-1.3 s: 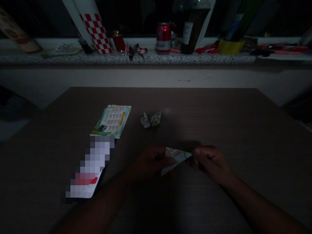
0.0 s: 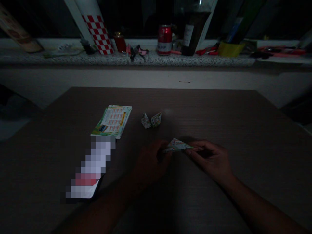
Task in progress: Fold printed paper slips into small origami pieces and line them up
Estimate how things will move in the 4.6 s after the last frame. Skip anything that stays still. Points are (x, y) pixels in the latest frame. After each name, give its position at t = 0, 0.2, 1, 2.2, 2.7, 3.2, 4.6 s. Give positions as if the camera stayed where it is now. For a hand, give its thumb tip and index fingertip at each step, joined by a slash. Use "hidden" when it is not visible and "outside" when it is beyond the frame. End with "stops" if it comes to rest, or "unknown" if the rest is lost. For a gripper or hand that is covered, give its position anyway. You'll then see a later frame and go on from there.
folded printed paper slip: (176, 146) (176, 146) (187, 160) (187, 153) (183, 155) (180, 152) (181, 164)
left hand: (171, 152)/(170, 144) (171, 152)/(170, 145) (177, 155)/(178, 151) (176, 156)/(174, 156) (176, 167)/(182, 163) (172, 155)/(171, 154) (179, 165)/(179, 159)
right hand: (187, 150)/(188, 147) (187, 151)/(187, 148) (189, 156)/(183, 153) (184, 165)/(184, 159) (187, 168)/(184, 165) (184, 156)/(187, 157) (184, 165)/(179, 158)

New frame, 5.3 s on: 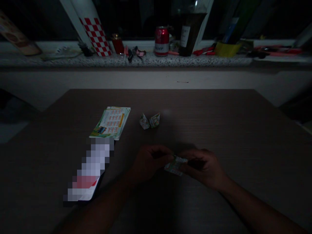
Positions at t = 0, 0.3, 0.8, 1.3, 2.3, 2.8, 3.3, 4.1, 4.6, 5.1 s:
folded printed paper slip: (176, 165) (179, 162) (179, 172) (179, 169) (178, 162) (178, 159) (179, 157) (178, 155) (178, 148) (176, 152)
left hand: (174, 158)/(173, 159) (174, 157)/(174, 158) (176, 164)/(174, 167) (175, 161)/(174, 163) (174, 157)/(174, 162) (175, 156)/(171, 164) (179, 158)/(174, 163) (168, 154)/(175, 150) (176, 157)/(174, 154) (178, 161)/(178, 159)
right hand: (179, 168)/(176, 160) (180, 160)/(182, 161) (180, 165)/(182, 169) (181, 160)/(179, 162) (178, 160)/(182, 163) (179, 161)/(186, 164) (179, 162)/(185, 164) (187, 150)/(180, 149) (181, 154)/(180, 145) (179, 162)/(181, 164)

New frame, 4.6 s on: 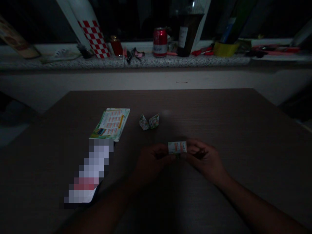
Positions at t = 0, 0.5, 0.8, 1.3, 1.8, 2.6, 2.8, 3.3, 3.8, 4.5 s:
folded printed paper slip: (177, 149) (176, 153) (175, 154) (178, 155) (178, 157) (180, 163) (180, 165) (177, 161) (180, 156) (179, 152)
left hand: (176, 157)/(174, 154) (178, 162)/(178, 160) (179, 163)/(177, 163) (179, 160)/(179, 161) (177, 157)/(174, 166) (178, 156)/(178, 158) (178, 158)/(179, 157) (174, 154)/(175, 154) (171, 155)/(173, 149) (170, 154)/(172, 152)
right hand: (181, 155)/(180, 145) (179, 162)/(181, 164) (179, 165)/(181, 164) (179, 160)/(182, 162) (179, 159)/(183, 162) (180, 158)/(180, 161) (181, 157)/(181, 161) (179, 155)/(178, 157) (186, 149)/(185, 148) (187, 157)/(186, 150)

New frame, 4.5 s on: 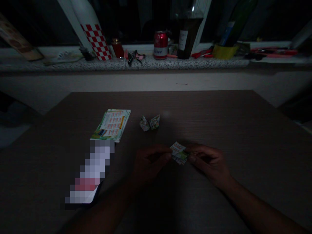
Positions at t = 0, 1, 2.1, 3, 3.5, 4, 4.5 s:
folded printed paper slip: (179, 153) (181, 157) (179, 156) (183, 159) (184, 159) (183, 159) (181, 158)
left hand: (170, 155)/(172, 153) (173, 156)/(171, 160) (172, 154)/(158, 157) (176, 157)/(164, 158) (179, 160)/(163, 159) (176, 157)/(169, 153) (173, 156)/(164, 156)
right hand: (187, 158)/(186, 152) (186, 154)/(192, 162) (182, 157)/(195, 155) (182, 159)/(196, 159) (183, 159)/(202, 162) (183, 158)/(201, 160) (181, 158)/(195, 158)

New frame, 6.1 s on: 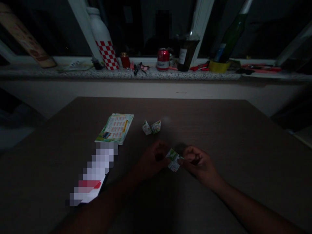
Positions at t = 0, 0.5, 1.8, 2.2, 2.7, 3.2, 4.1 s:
folded printed paper slip: (174, 160) (172, 163) (179, 165) (180, 163) (178, 156) (180, 157) (180, 169)
left hand: (173, 160)/(169, 151) (175, 162)/(174, 159) (173, 165)/(177, 160) (172, 168)/(174, 165) (172, 164)/(174, 162) (175, 160)/(171, 166) (178, 164)/(177, 167)
right hand: (179, 160)/(185, 160) (178, 160)/(186, 162) (184, 163)/(184, 164) (187, 161)/(187, 159) (186, 162)/(187, 162) (185, 158)/(189, 166) (182, 161)/(188, 165)

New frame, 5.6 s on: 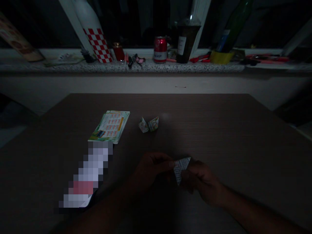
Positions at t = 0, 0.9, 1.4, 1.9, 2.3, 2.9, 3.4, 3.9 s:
folded printed paper slip: (180, 168) (181, 166) (179, 172) (181, 172) (185, 173) (187, 176) (178, 161) (177, 165)
left hand: (176, 164)/(175, 169) (175, 162)/(174, 165) (176, 167)/(174, 169) (176, 165)/(172, 170) (179, 169)/(178, 174) (180, 171)/(179, 175) (175, 162)/(172, 168) (180, 170)/(178, 173)
right hand: (183, 173)/(189, 191) (178, 181)/(180, 190) (181, 180)/(175, 179) (179, 173)/(178, 174) (180, 171)/(181, 172) (182, 174)/(185, 177) (182, 164)/(183, 174) (180, 169)/(178, 170)

